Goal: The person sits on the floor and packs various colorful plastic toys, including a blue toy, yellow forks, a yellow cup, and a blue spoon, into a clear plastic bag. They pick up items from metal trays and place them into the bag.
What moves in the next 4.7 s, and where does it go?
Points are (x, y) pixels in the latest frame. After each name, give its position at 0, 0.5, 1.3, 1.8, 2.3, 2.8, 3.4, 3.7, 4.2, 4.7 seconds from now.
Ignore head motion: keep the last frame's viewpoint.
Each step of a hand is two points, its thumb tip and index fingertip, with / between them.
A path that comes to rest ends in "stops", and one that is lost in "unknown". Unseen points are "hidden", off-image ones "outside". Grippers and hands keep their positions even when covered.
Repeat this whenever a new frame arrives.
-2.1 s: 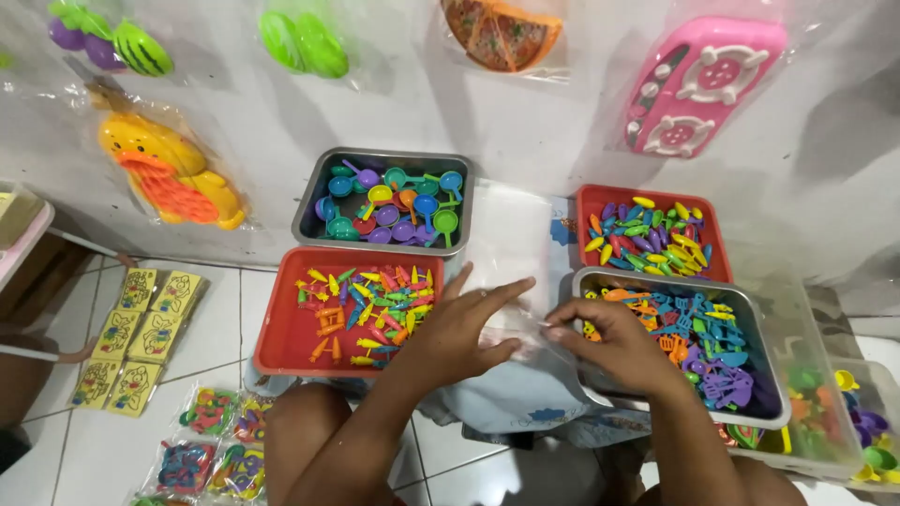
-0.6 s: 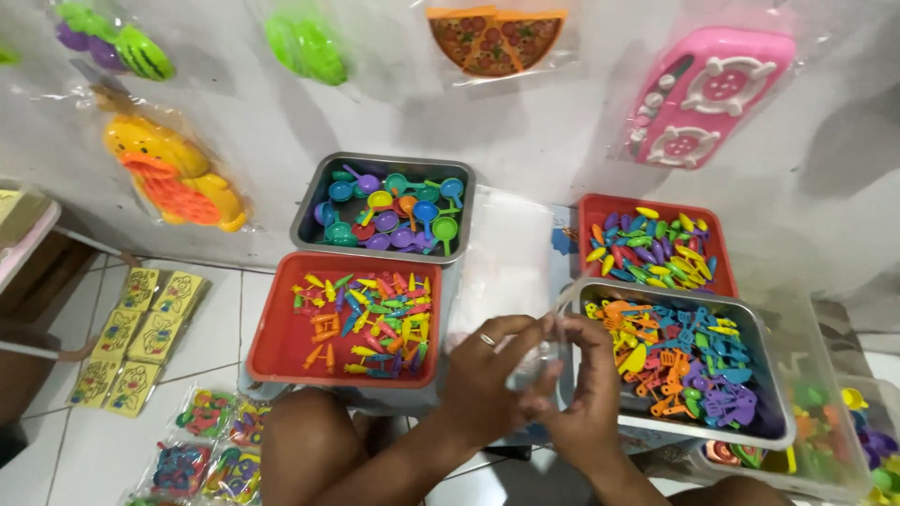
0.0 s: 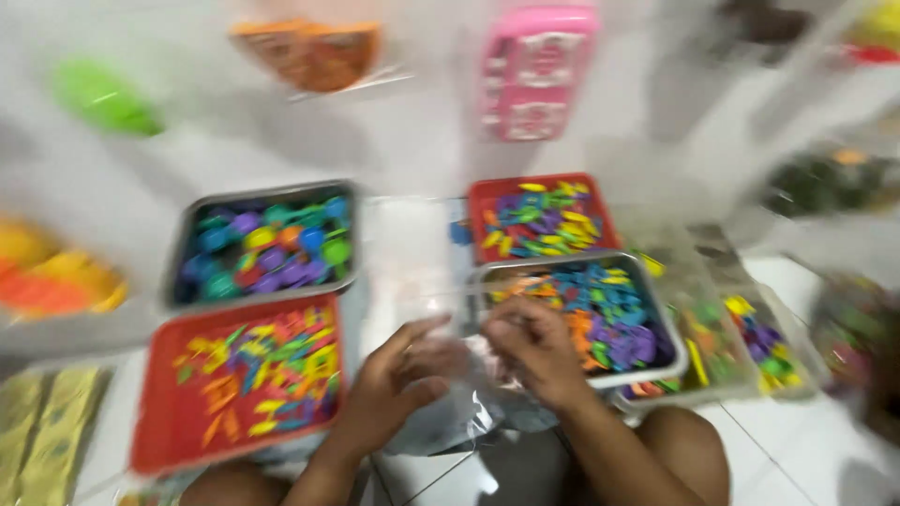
clear plastic bag: (461, 368) (389, 329) (397, 298) (429, 340) (434, 346) (437, 332) (447, 331) (455, 335) (454, 352) (456, 376)
blue toy stove with yellow burners: hidden (715, 299) (696, 270) (583, 241) (552, 284) (525, 288) (522, 278) (501, 286) (489, 288) (479, 293)
left hand: (446, 393)/(445, 323) (376, 342)/(385, 336) (393, 313)/(387, 282) (428, 335)/(431, 331) (438, 345)/(451, 313) (438, 331)/(450, 323) (446, 331)/(449, 322) (453, 335)/(456, 327) (453, 335)/(458, 325) (463, 344)/(464, 328)
right hand: (495, 331)/(489, 326) (756, 277)/(757, 249) (691, 285)/(692, 266) (597, 259)/(603, 225) (557, 299)/(556, 267) (524, 305)/(537, 261) (542, 289)/(543, 259) (517, 298)/(524, 271) (508, 293)/(510, 255) (499, 299)/(500, 258)

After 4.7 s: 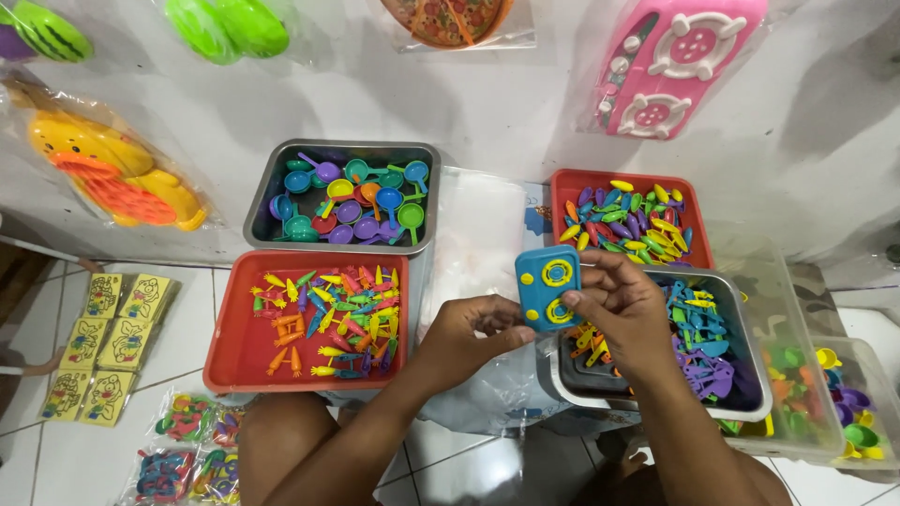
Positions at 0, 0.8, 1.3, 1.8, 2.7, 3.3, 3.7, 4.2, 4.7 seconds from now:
clear plastic bag: (512, 368) (506, 364) (502, 362) (506, 363) (506, 363) (507, 357) (503, 355) (511, 349) (516, 349)
blue toy stove with yellow burners: (548, 288) (546, 292) (544, 301) (549, 304) (545, 309) (549, 307) (550, 305) (543, 304) (535, 308)
left hand: (525, 338)/(528, 321) (519, 337)/(524, 322) (519, 335)/(523, 320) (520, 339)/(523, 320) (521, 325)/(521, 310) (517, 320)/(519, 296) (514, 316)/(522, 297) (518, 318)/(522, 295) (515, 327)/(528, 297)
right hand: (570, 298)/(580, 256) (565, 294)/(574, 261) (558, 301)/(562, 272) (564, 301)/(565, 274) (555, 307)/(559, 278) (562, 299)/(563, 281) (565, 298)/(568, 279) (561, 301)/(561, 278) (550, 309)/(554, 292)

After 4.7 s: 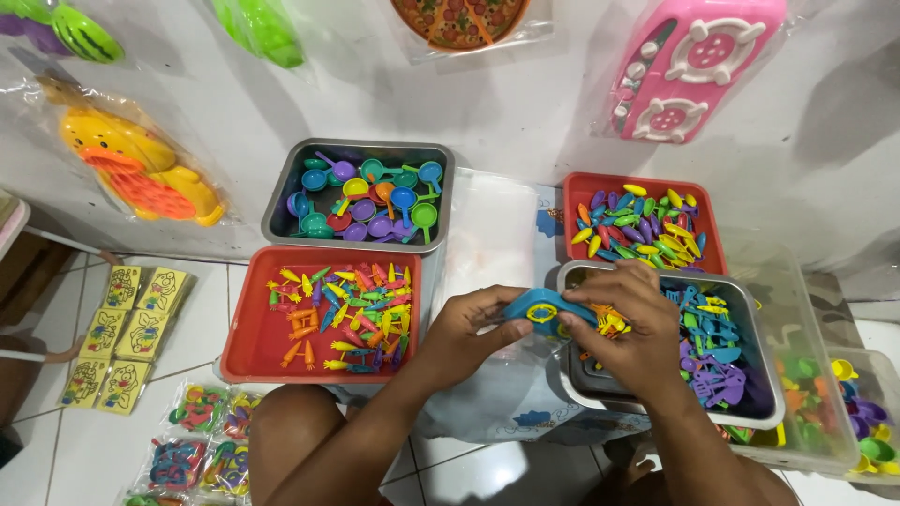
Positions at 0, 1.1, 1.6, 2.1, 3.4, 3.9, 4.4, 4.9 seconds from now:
clear plastic bag: (526, 351) (536, 319) (561, 278) (561, 284) (551, 327) (548, 314) (522, 301) (523, 300)
blue toy stove with yellow burners: (546, 311) (540, 301) (559, 269) (559, 276) (554, 310) (551, 301) (519, 304) (520, 309)
left hand: (525, 329)/(539, 300) (541, 355)/(524, 314) unknown
right hand: (561, 312)/(565, 295) (567, 303)/(575, 296) (595, 261)/(603, 257) (600, 263)/(603, 262) (581, 297)/(597, 243) (585, 285)/(606, 249) (550, 302)/(558, 254) (545, 309)/(545, 287)

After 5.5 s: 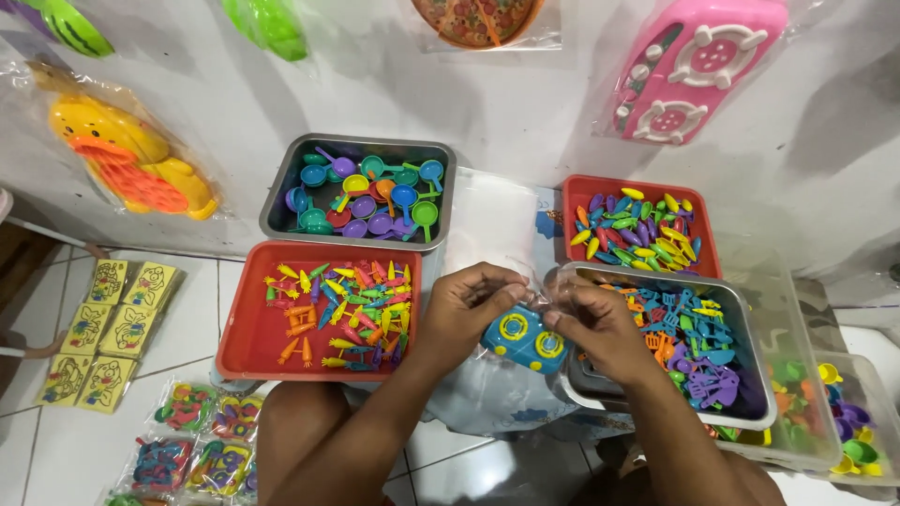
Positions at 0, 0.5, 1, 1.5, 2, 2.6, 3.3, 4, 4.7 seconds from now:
clear plastic bag: (529, 316) (551, 299) (558, 287) (557, 292) (542, 273) (539, 273) (534, 251) (544, 268) (515, 245)
blue toy stove with yellow burners: (527, 339) (554, 316) (558, 317) (552, 323) (538, 302) (530, 308) (535, 315) (535, 321) (516, 289)
left hand: (524, 299)/(526, 286) (534, 322)/(536, 307) (535, 326)/(541, 312) (531, 315)/(537, 308) (512, 289)/(522, 280) (510, 286)/(517, 275) (523, 311)/(517, 254) (528, 305)/(537, 300) (493, 269)/(498, 251)
right hand: (545, 319)/(547, 295) (554, 308)/(554, 288) (572, 294)/(572, 261) (558, 297)/(552, 295) (581, 284)/(572, 255) (555, 302)/(558, 277) (551, 318)/(551, 298) (556, 306)/(552, 303) (549, 313)/(553, 271)

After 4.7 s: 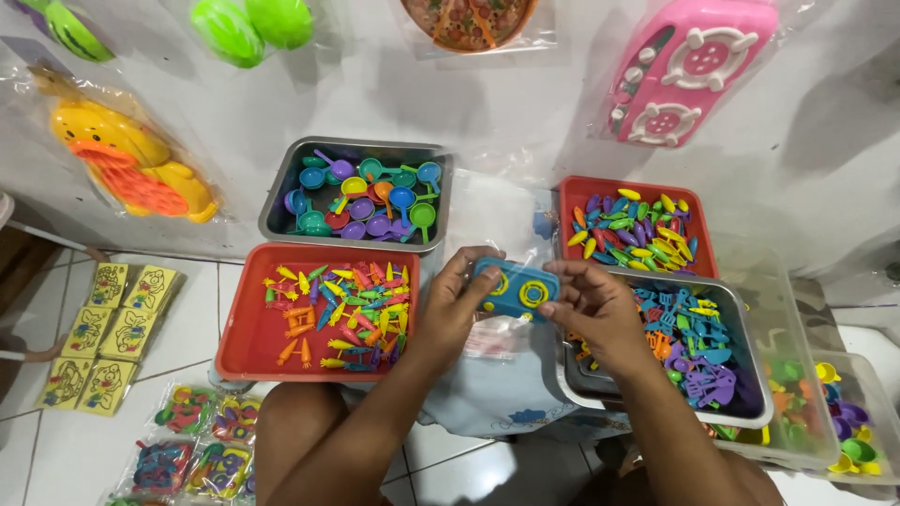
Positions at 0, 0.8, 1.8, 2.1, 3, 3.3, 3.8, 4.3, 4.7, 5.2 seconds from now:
clear plastic bag: (513, 246) (505, 252) (539, 284) (535, 283) (535, 292) (548, 288) (535, 286) (532, 284) (531, 279) (558, 305)
blue toy stove with yellow burners: (515, 290) (515, 262) (540, 308) (535, 309) (527, 330) (541, 324) (529, 310) (526, 323) (523, 312) (532, 356)
left hand: (492, 270)/(497, 252) (509, 284)/(490, 237) (519, 295)/(522, 281) (519, 295)/(525, 287) (521, 294)/(518, 270) (525, 308)/(524, 285) (518, 296)/(515, 269) (519, 298)/(510, 259) (515, 295)/(507, 251) (531, 333)/(538, 303)
right hand: (548, 313)/(552, 271) (559, 283)/(560, 282) (554, 307)/(555, 291) (551, 305)/(551, 278) (544, 315)/(549, 297) (553, 307)/(557, 291) (545, 310)/(547, 303) (548, 302)/(548, 300) (550, 303)/(551, 301) (603, 272)/(583, 243)

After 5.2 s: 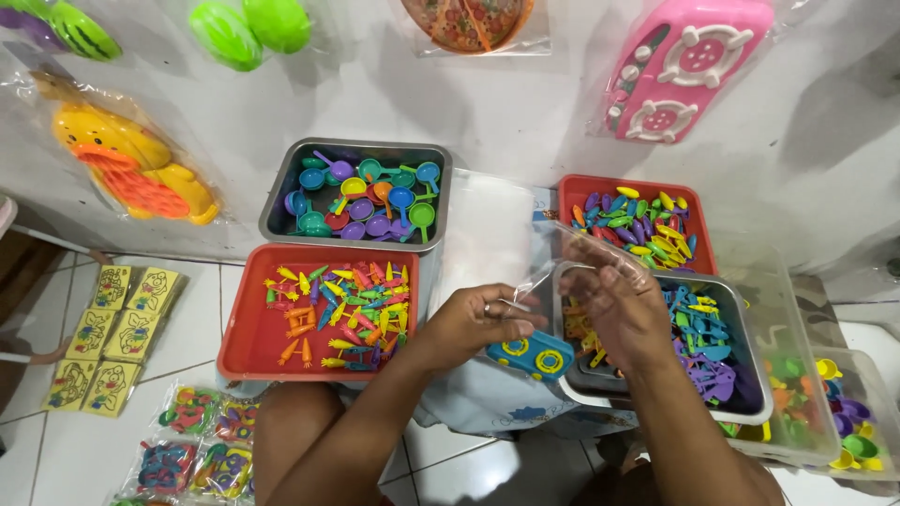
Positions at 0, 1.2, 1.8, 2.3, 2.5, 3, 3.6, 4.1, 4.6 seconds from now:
clear plastic bag: (555, 302) (551, 304) (572, 313) (580, 318) (581, 318) (540, 322) (536, 298) (499, 267) (482, 284)
blue toy stove with yellow burners: (530, 353) (505, 350) (532, 343) (532, 356) (534, 353) hidden hidden (509, 301) (488, 305)
left hand: (529, 330)/(536, 300) (505, 311)/(506, 308) (517, 337)/(520, 321) (514, 334)/(519, 326) (510, 331)/(520, 321) (528, 382)/(523, 302) (502, 329)/(511, 316) (467, 270)/(469, 262) (480, 260)/(482, 254)
right hand: (600, 268)/(580, 240) (608, 284)/(614, 247) (676, 278)/(685, 262) (695, 252)/(696, 243) (699, 248)/(700, 245) (570, 311)/(573, 300) (566, 308)/(564, 278) (778, 269)/(739, 258) (610, 324)/(616, 295)

